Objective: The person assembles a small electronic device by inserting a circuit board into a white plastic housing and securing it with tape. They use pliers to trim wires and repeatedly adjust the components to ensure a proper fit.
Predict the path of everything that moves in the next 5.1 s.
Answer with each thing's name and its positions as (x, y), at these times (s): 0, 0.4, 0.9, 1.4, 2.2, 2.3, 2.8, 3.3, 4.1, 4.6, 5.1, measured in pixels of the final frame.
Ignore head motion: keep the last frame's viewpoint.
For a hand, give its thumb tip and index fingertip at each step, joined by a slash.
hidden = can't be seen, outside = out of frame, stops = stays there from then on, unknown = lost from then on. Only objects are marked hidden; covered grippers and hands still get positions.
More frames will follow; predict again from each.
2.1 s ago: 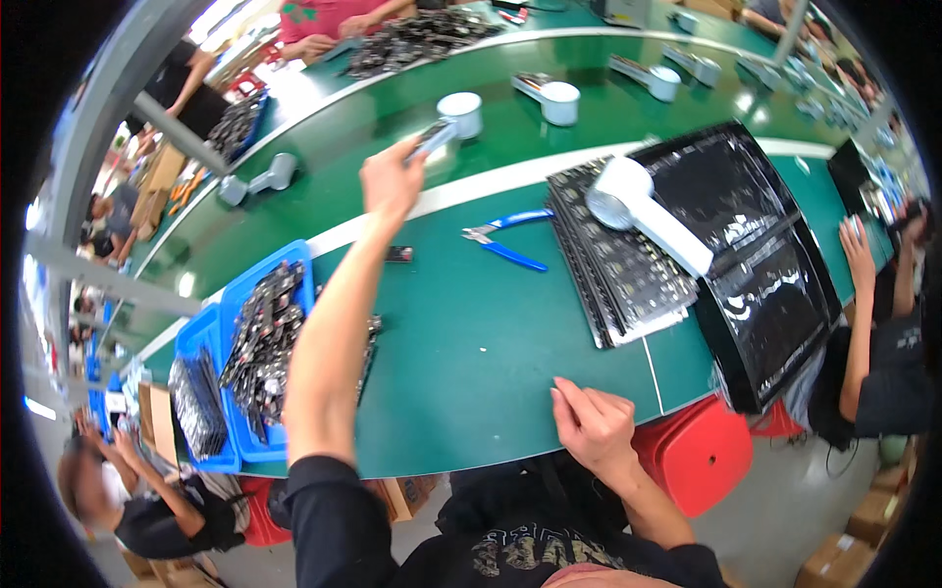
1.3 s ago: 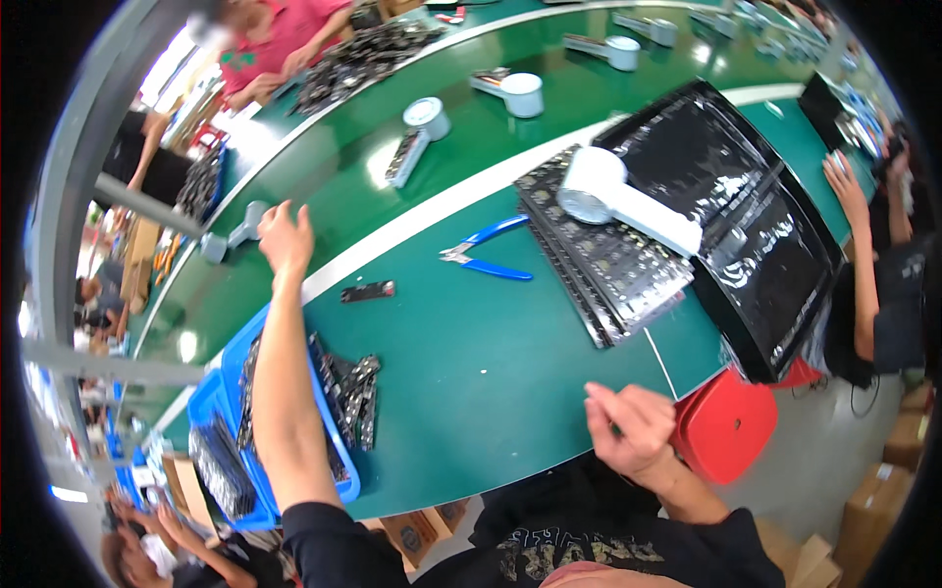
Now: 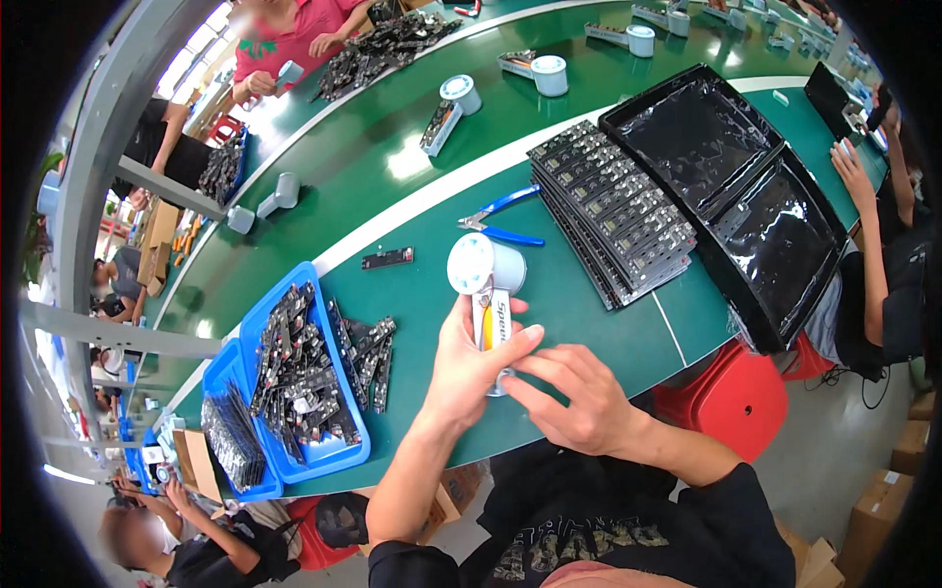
pale blue handheld fan housing: (489, 294) (521, 336) stops
narrow black circuit board: (389, 257) (389, 257) (389, 257) (389, 257) (394, 260) (400, 258) (400, 265) (470, 372) (476, 381) stops
left hand: (533, 334)/(512, 292) (516, 378)/(513, 329) (514, 365)/(512, 351) (496, 336)/(494, 328) (390, 264)/(386, 241) (399, 264)/(396, 242) (415, 268)/(412, 249) (479, 375)/(478, 347) (487, 383)/(486, 364) stops
right hand: (529, 398)/(509, 378) (546, 371)/(546, 347) (535, 366)/(541, 346) (522, 378)/(517, 363) (515, 381)/(502, 366) (517, 384)/(504, 371) (519, 384)/(506, 373) (504, 379)/(501, 361) stops

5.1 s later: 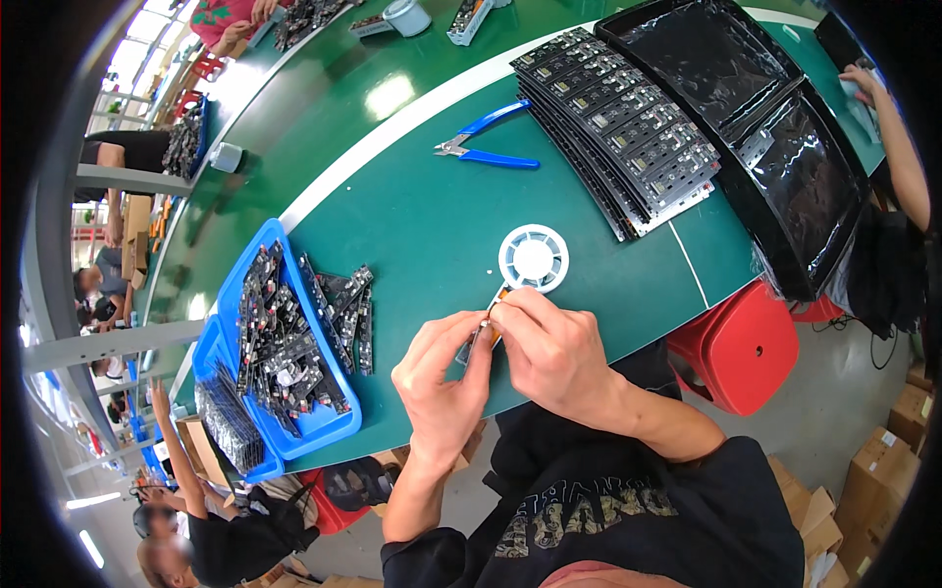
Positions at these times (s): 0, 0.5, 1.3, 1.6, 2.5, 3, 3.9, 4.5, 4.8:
narrow black circuit board: (469, 343) (462, 336) (459, 329) hidden hidden (471, 322) (484, 335) stops
left hand: (480, 333)/(479, 313) (474, 323)/(468, 299) (474, 312)/(468, 288) (484, 317)/(488, 299) (499, 313)/(495, 298) (492, 317)/(480, 283) (486, 312)/(486, 288) stops
right hand: (506, 328)/(501, 313) (514, 316)/(514, 300) (504, 317)/(506, 304) (511, 309)/(510, 301) (525, 298)/(518, 284) (521, 298)/(519, 292) (514, 305)/(512, 299) (516, 318)/(515, 304) (518, 316)/(515, 303)

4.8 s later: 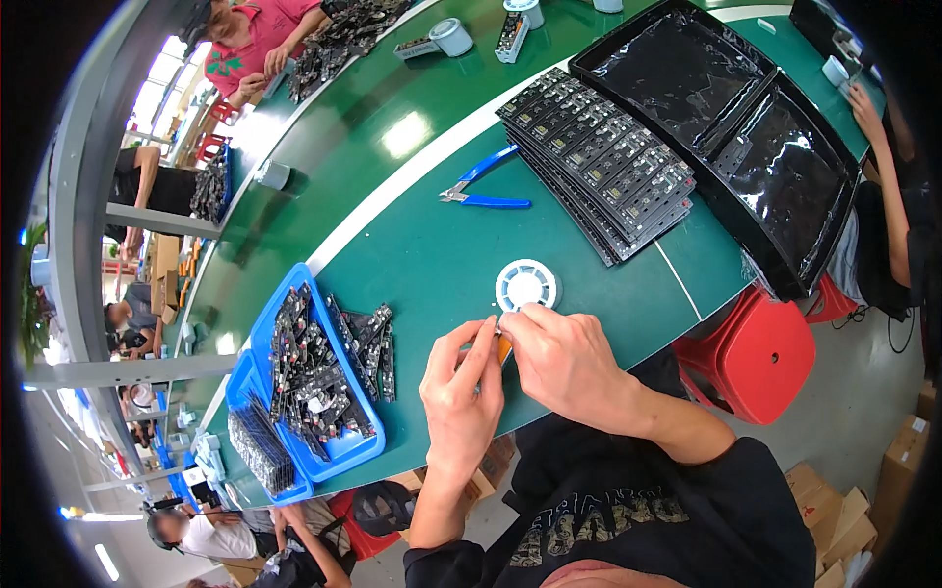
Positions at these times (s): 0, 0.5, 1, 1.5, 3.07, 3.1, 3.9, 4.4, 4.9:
left hand: (489, 346)/(494, 320) (485, 342)/(491, 320) (491, 340)/(488, 312) (492, 337)/(475, 297) (492, 344)/(476, 372) (493, 344)/(479, 371) (490, 333)/(469, 351) (489, 338)/(460, 341) (503, 343)/(474, 343)
right hand: (519, 342)/(515, 331) (515, 344)/(512, 334) (516, 338)/(511, 328) (515, 334)/(513, 328) (510, 350)/(509, 339) (509, 350)/(510, 340) (519, 340)/(521, 330) (522, 333)/(532, 340) (540, 363)/(529, 329)

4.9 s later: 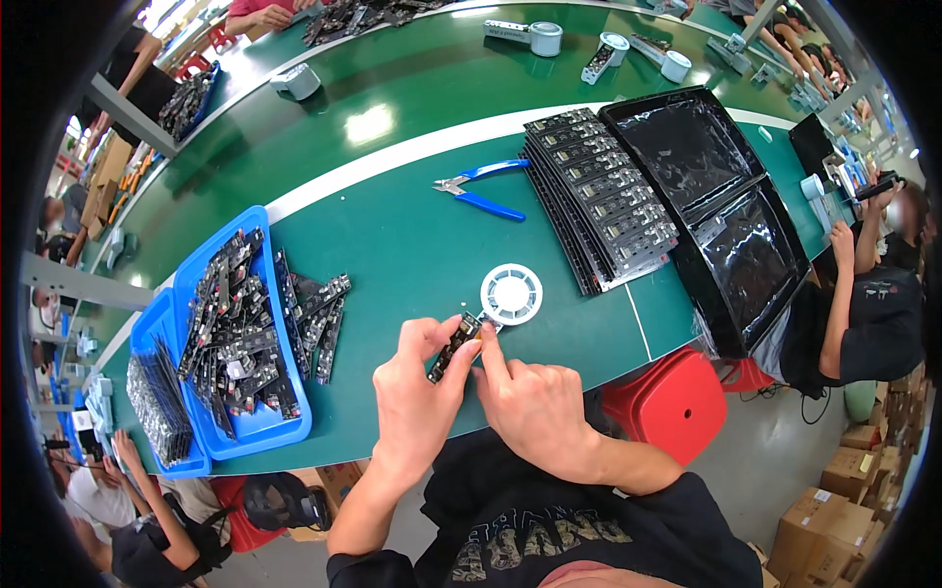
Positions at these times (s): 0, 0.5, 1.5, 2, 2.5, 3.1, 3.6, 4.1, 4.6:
pale blue handheld fan housing: (497, 309) (505, 312) (494, 314) (451, 287) (309, 126) (324, 93) (413, 93) stops
narrow black circuit board: (453, 347) (486, 334) (479, 337) (434, 308) hidden hidden (416, 109) stops
pale blue handheld fan housing: (817, 197) (817, 197) (817, 197) (817, 197) (817, 197) (817, 197) (817, 197) (704, 214) (758, 240)
left hand: (466, 345)/(440, 337) (491, 347)/(475, 342) (472, 353)/(459, 313) (430, 334)/(416, 295) (305, 143)/(291, 144) (343, 90)/(313, 77) (596, 153)/(588, 127) (641, 177)/(625, 132) (618, 182)/(614, 110)
right hand: (494, 373)/(490, 337) (514, 374)/(508, 356) (509, 372)/(506, 361) (511, 378)/(512, 366) (508, 378)/(506, 364) (490, 380)/(500, 371) (491, 381)/(503, 374) (486, 385)/(499, 377) (483, 386)/(491, 370)

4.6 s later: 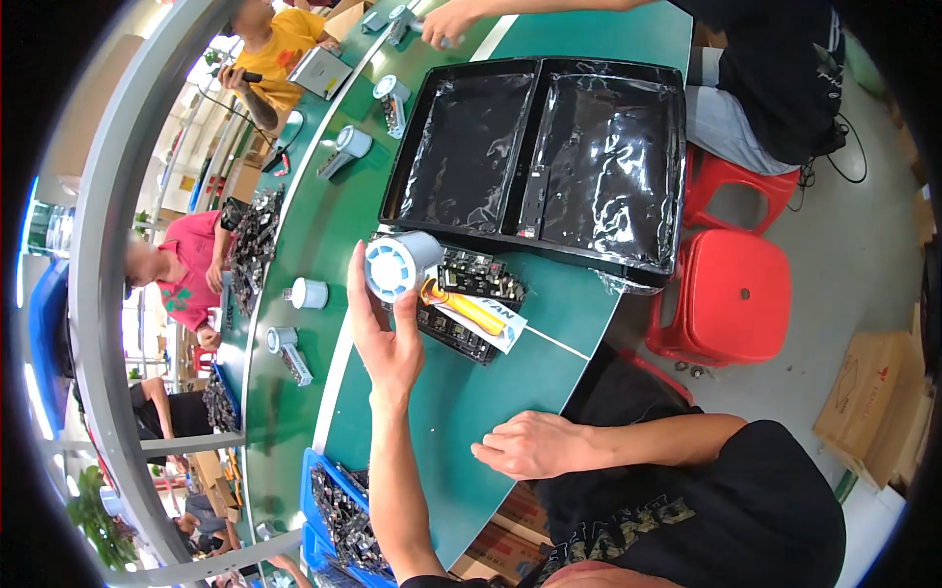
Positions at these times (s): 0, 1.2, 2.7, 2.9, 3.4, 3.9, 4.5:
pale blue handheld fan housing: (430, 290) (358, 456) (405, 431) (406, 431) stops
narrow black circuit board: (474, 272) (451, 422) (466, 409) stops
left hand: (408, 286)/(356, 246) (391, 447)/(331, 417) (420, 415)/(380, 389) (421, 416)/(380, 389) (427, 411)/(382, 388) (425, 412)/(383, 389) (421, 420)/(375, 396)
right hand: (498, 462)/(489, 451) (489, 429)/(474, 409) (493, 425)/(481, 398) (493, 422)/(482, 394) (489, 407)/(492, 406) (491, 406)/(496, 411) (496, 416)/(495, 407)

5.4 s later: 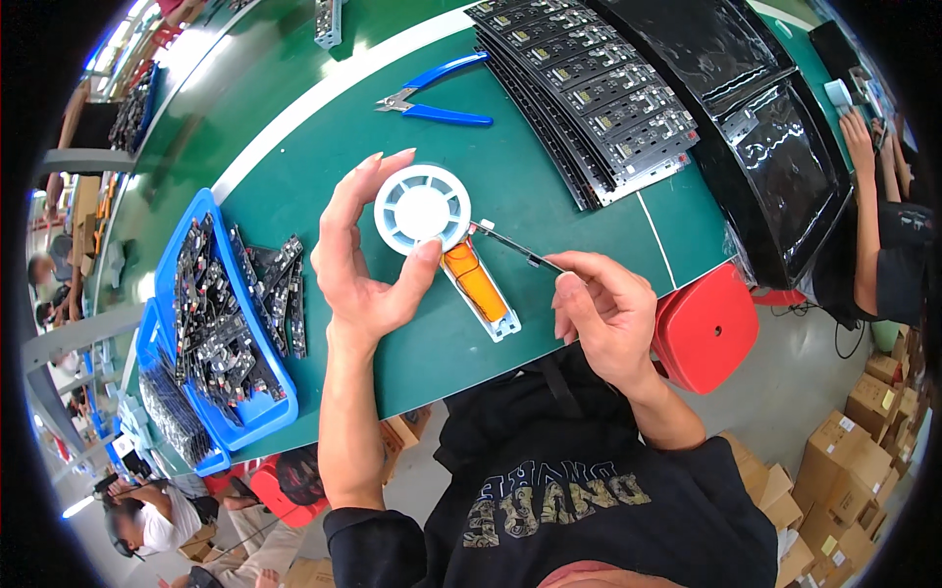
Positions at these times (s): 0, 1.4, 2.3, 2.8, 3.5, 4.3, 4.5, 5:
pale blue handheld fan housing: (446, 243) (447, 221) stops
narrow black circuit board: (523, 251) (436, 291) (431, 211) (435, 241) (466, 307) (449, 306) stops
blue-handled cutting pliers: (430, 97) (430, 97) (445, 83) (358, 43) (560, 256) (477, 319) stops
left hand: (433, 233)/(373, 153) (440, 230)/(401, 202) (439, 225)/(441, 201) (444, 246)/(440, 220) (447, 283)/(441, 243) (450, 312)/(426, 259) (448, 314)/(421, 261) (451, 322)/(421, 267)
right hand: (556, 278)/(544, 258) (454, 341)/(447, 299) (458, 104)/(440, 60) (358, 51)/(361, 29) (557, 275)/(553, 228) (474, 338)/(495, 301) (467, 336)/(492, 302) (462, 339)/(485, 298)

